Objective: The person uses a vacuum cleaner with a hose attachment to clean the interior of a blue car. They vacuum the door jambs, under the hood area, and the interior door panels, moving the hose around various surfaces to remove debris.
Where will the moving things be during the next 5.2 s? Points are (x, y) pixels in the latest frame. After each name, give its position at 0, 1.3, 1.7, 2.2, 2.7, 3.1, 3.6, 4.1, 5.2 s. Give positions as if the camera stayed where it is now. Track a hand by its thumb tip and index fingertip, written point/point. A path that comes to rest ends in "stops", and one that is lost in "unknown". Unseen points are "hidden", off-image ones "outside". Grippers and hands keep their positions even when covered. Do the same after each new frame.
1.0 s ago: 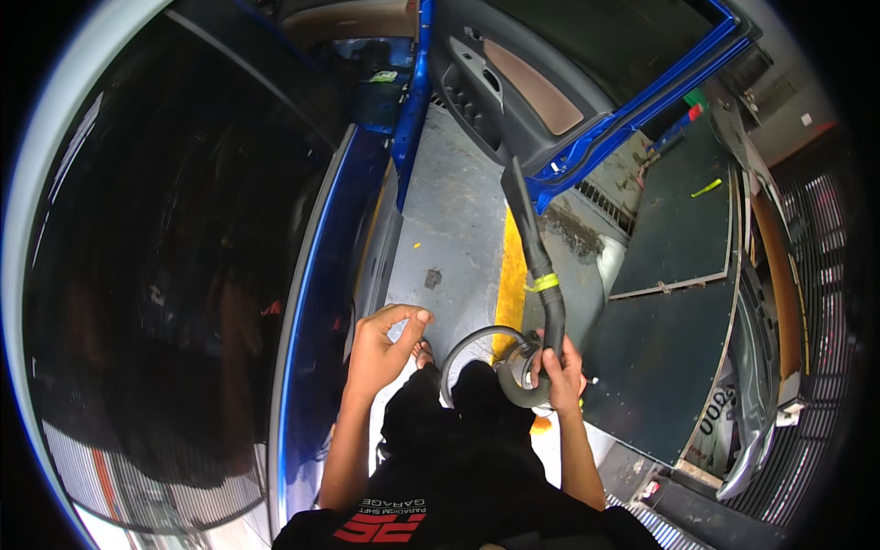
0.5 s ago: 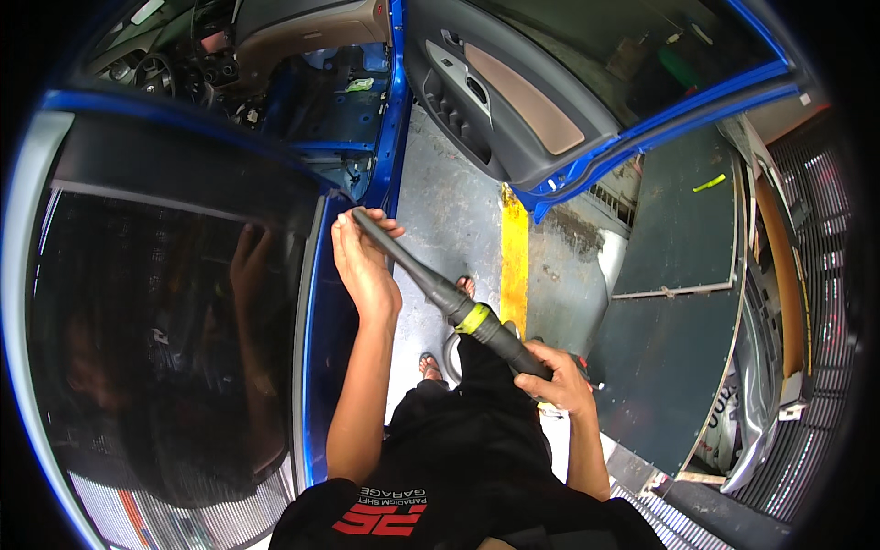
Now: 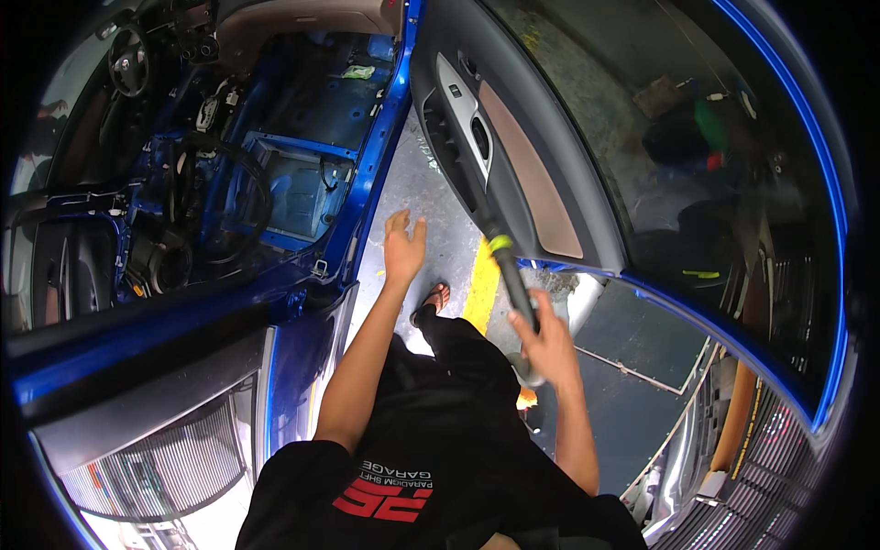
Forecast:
black vacuum hose with crevice nozzle and yellow tape: (500, 245) (511, 164) (464, 262) (489, 291) (473, 227) (462, 180) (451, 173) (469, 195) (475, 218)
left hand: (419, 221)/(409, 211) (414, 195)/(417, 196) (395, 223)/(409, 235) (418, 273)/(408, 271) (400, 320)/(401, 323) (394, 287)/(395, 290) (381, 293)/(382, 296) (383, 278)/(385, 282) (443, 157)/(440, 152)
right hand: (511, 314)/(526, 292) (530, 202)/(535, 208) (513, 279)/(511, 270) (533, 301)/(527, 285) (508, 262)/(511, 248) (468, 204)/(480, 206) (444, 190)/(444, 201) (470, 214)/(483, 224) (477, 247)/(485, 249)

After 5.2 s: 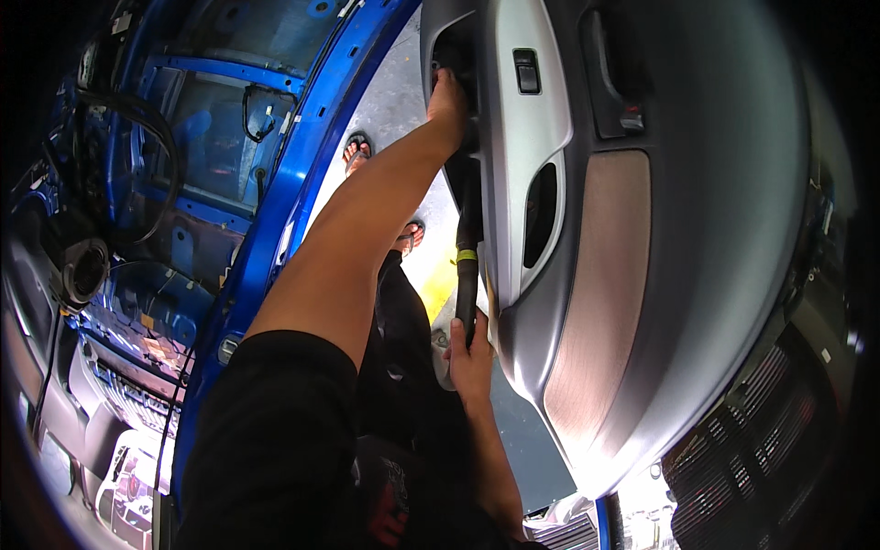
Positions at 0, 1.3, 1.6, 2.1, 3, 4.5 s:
black vacuum hose with crevice nozzle and yellow tape: (467, 256) (472, 264) (472, 266) (470, 268) (473, 277) (451, 208)
left hand: (450, 111)/(447, 97) (462, 79)/(464, 73) (461, 85)/(460, 75) (470, 82)/(463, 71) (349, 57)/(360, 90) (377, 64)/(379, 63)
right hand: (455, 320)/(466, 309) (461, 329)/(474, 313) (461, 331)/(475, 314) (460, 333)/(473, 316) (462, 338)/(470, 328) (435, 281)/(463, 261)

